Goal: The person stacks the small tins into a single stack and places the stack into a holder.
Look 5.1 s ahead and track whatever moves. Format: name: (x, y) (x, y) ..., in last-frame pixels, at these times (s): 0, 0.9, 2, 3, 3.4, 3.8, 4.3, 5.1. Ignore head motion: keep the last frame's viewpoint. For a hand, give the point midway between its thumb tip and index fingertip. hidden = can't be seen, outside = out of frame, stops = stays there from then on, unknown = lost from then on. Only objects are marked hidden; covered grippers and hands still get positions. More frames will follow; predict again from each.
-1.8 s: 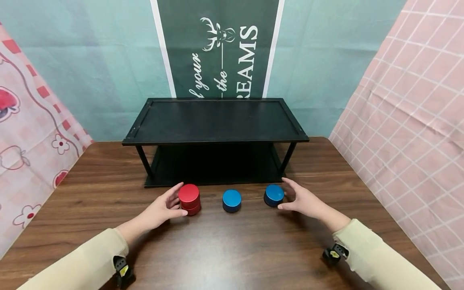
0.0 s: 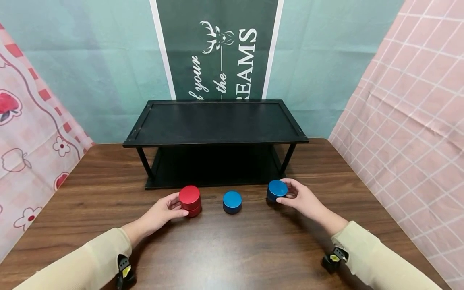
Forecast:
round blue tin: (277, 191) (278, 182) (273, 176) (255, 177) (248, 177) (239, 178) (230, 179) (218, 182)
right hand: (284, 192) (284, 183) (279, 176) (261, 177) (253, 178) (244, 179) (235, 180) (222, 182)

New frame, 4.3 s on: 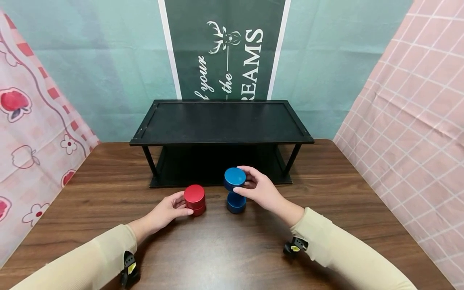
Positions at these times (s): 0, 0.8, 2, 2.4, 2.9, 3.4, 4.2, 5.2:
round blue tin: (235, 179) (223, 181) (195, 185) (193, 188) stops
round blue tin: (236, 203) (236, 203) (236, 203) (236, 203) (236, 203) (236, 203) (241, 193) (241, 177)
right hand: (240, 180) (227, 181) (199, 186) (197, 188) (216, 187) (240, 200) (242, 195) (242, 178)

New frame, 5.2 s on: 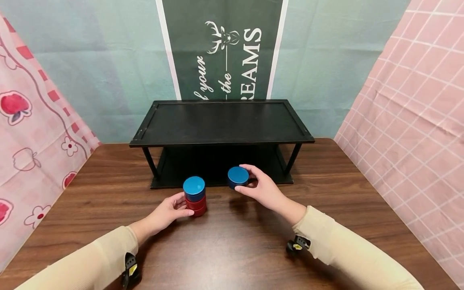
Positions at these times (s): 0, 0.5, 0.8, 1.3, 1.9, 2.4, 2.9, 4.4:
round blue tin: (238, 178) (237, 173) (235, 170) (228, 166) (208, 173) (195, 177) (190, 178) (200, 175)
right hand: (242, 179) (241, 173) (238, 168) (231, 165) (213, 170) (200, 176) (196, 178) (207, 205)

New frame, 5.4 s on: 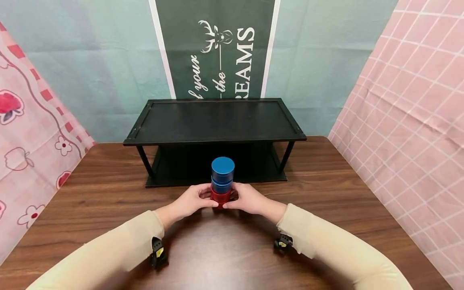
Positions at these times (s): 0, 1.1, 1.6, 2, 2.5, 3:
red tin stack: (220, 198) (232, 172) (229, 149) (228, 132) (226, 118) (226, 118)
round blue tin: (222, 185) (234, 158) (231, 130) (230, 112) (227, 98) (227, 98)
round blue tin: (223, 170) (236, 137) (235, 106) (233, 87) (229, 77) (229, 78)
left hand: (223, 196) (233, 170) (230, 146) (228, 129) (227, 117) (226, 116)
right hand: (226, 200) (238, 174) (235, 150) (234, 133) (233, 120) (233, 119)

